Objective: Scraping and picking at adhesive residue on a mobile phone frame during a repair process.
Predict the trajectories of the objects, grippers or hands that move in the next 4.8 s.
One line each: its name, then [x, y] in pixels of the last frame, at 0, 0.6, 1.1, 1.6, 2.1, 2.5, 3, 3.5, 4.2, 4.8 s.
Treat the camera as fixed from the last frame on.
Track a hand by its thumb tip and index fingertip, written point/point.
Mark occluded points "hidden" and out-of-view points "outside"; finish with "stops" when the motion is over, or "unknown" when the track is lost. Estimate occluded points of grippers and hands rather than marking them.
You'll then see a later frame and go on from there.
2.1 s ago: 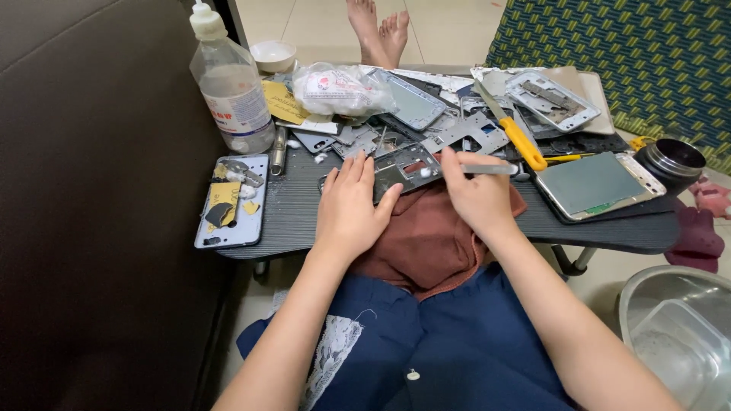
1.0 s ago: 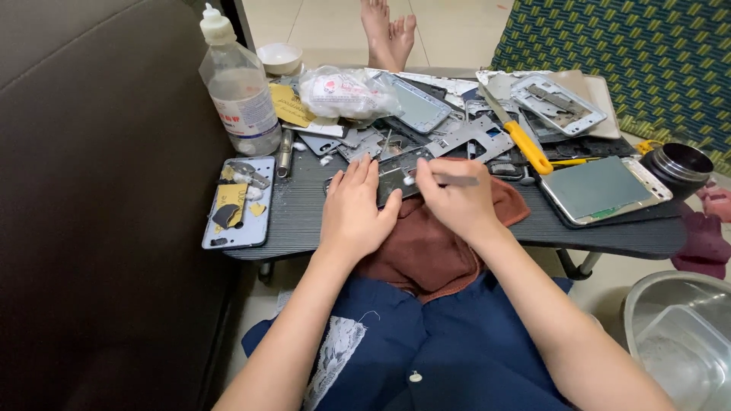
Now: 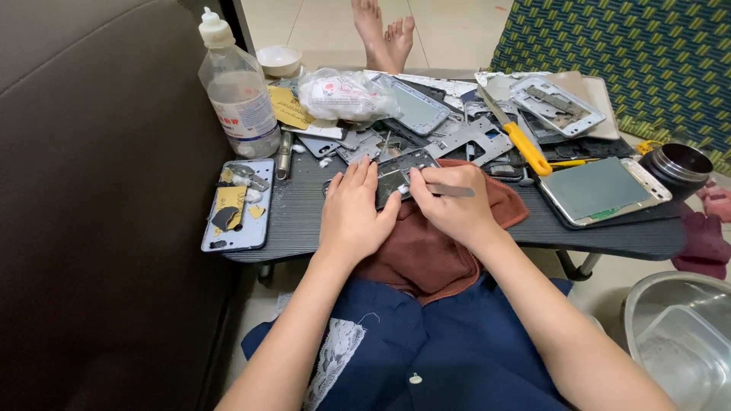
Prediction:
metal tweezers with cotton wad: [445, 190] [443, 188] [445, 185] [443, 183] [438, 188] [441, 183] [440, 185] [440, 186] [441, 184] [459, 173]
right hand: [417, 165]/[442, 201] [416, 165]/[437, 202] [421, 159]/[445, 201] [413, 157]/[438, 192] [402, 168]/[425, 195] [410, 162]/[423, 191] [405, 164]/[424, 192] [407, 163]/[424, 195] [406, 163]/[427, 191] [421, 149]/[432, 178]

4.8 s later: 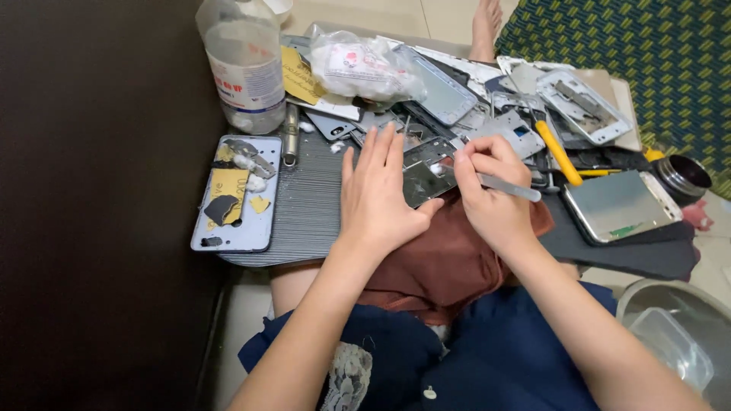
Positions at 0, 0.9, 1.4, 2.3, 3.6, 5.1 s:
metal tweezers with cotton wad: [497, 184] [525, 185] [565, 248] [498, 169] [491, 183] [491, 183]
black phone frame: [416, 176] [442, 171] [430, 183] stops
reddish-brown cloth: [441, 258] [441, 258] [485, 234] [453, 240] [460, 223] [459, 222]
dark folding lap table: [451, 171] [451, 171] [451, 171] [451, 171] [457, 159] [442, 151]
left hand: [438, 204]/[397, 138] [466, 182]/[445, 134] [504, 265]/[498, 203] [443, 252]/[442, 272] [454, 222]/[431, 203] [438, 202]/[413, 182]
right hand: [458, 152]/[464, 185] [490, 152]/[482, 179] [551, 195]/[541, 226] [456, 163]/[489, 161] [522, 211]/[513, 200] [522, 200]/[510, 188]

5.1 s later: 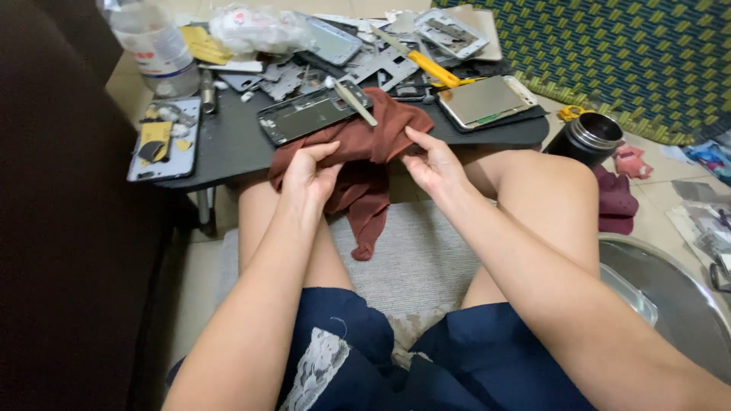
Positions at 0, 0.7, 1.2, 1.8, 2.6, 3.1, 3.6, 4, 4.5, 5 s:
left hand: [336, 135]/[325, 132] [338, 135]/[325, 134] [362, 156]/[353, 175] [411, 224]/[404, 217] [507, 346]/[540, 330] [530, 345]/[542, 335] [481, 360]/[518, 351] [491, 362]/[516, 356] [509, 276]/[512, 260] [452, 366]/[520, 340]
right hand: [407, 121]/[408, 121] [439, 202]/[446, 209] [401, 166]/[404, 166] [416, 182]/[417, 186] [492, 220]/[487, 222] [529, 230]/[523, 223] [527, 229]/[521, 222] [525, 231]/[520, 225] [518, 233]/[513, 228] [520, 221]/[515, 222]

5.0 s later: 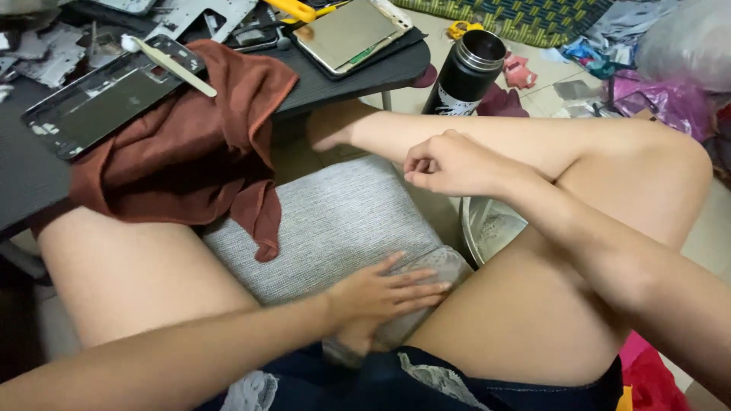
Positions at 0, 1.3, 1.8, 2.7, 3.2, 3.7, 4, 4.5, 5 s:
black phone frame: [112, 98] [112, 98] [112, 98] [112, 98] [112, 98] [112, 98] [130, 108] stops
reddish-brown cloth: [188, 139] [188, 139] [188, 139] [188, 139] [188, 139] [188, 139] [214, 151] [206, 149] [195, 158]
left hand: [388, 343]/[442, 298] [380, 272]/[392, 257] [406, 271]/[411, 263] [367, 274]/[389, 257] [275, 203]/[279, 199] [88, 135]/[69, 127] [154, 130]/[95, 92] [161, 135]/[100, 92] [160, 131]/[92, 84]
right hand: [417, 180]/[412, 182] [477, 177]/[474, 177] [481, 153]/[476, 156] [451, 167]/[451, 167] [351, 162]/[346, 161] [268, 122]/[291, 149] [243, 119]/[270, 109] [247, 123]/[264, 118] [267, 118]/[272, 121]

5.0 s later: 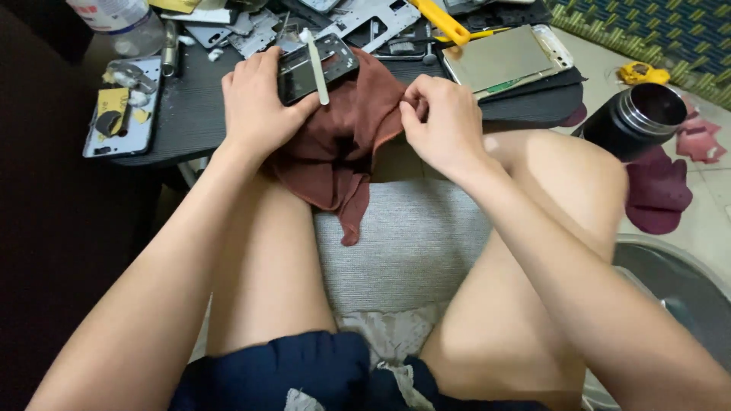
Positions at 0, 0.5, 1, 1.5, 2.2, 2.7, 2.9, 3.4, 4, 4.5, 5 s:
black phone frame: [297, 74] [285, 68] [280, 63] [266, 62] stops
reddish-brown cloth: [340, 135] [340, 136] [348, 121] [347, 104] stops
dark folding lap table: [337, 57] [337, 57] [337, 57] [337, 57] [337, 57] [337, 57] [337, 57] [337, 57] [331, 46] [323, 48] [322, 48]
left hand: [314, 97]/[276, 46] [317, 97]/[265, 34] [300, 88]/[260, 24] [211, 94]/[207, 84] [255, 163]/[247, 174] [458, 399]/[422, 377] [454, 349]/[454, 340] [381, 209]/[382, 216] [182, 128]/[181, 151] [175, 127]/[182, 147] [172, 122]/[180, 145]
right hand: [408, 107]/[412, 110] [396, 43]/[394, 50] [384, 8]/outside [460, 103]/[458, 126] [443, 149]/[443, 156] [460, 210]/[455, 212] [458, 197]/[455, 200] [471, 93]/[463, 113] [450, 93]/[453, 112] [447, 101]/[450, 119] [451, 102]/[452, 121]

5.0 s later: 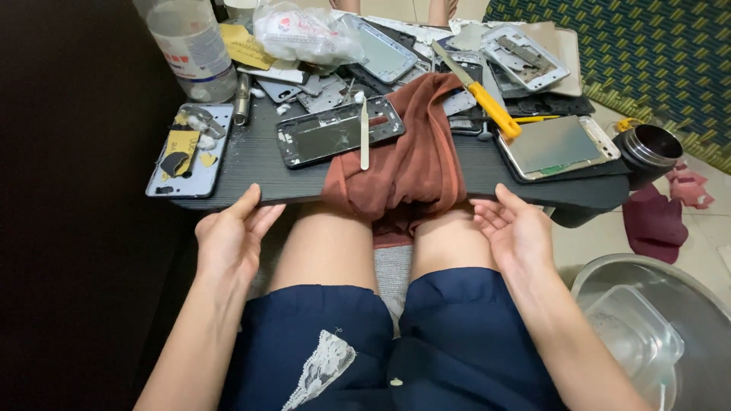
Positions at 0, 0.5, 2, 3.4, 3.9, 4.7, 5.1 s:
metal tweezers with cotton wad: [364, 135] [364, 135] [364, 135] [364, 135] [364, 135] [376, 101] [362, 99]
black phone frame: [340, 131] [340, 131] [340, 131] [340, 131] [351, 134] [356, 131] [346, 125]
left hand: [256, 181]/[254, 198] [256, 183]/[255, 197] [203, 106]/[177, 116] [212, 80]/[197, 104] [350, 114]/[348, 101] [343, 116]/[341, 107] [344, 96]/[336, 78]
right hand: [499, 184]/[497, 199] [500, 185]/[497, 201] [590, 108]/[589, 106] [543, 90]/[558, 83] [370, 114]/[377, 121] [371, 116]/[383, 96] [361, 110]/[361, 91]

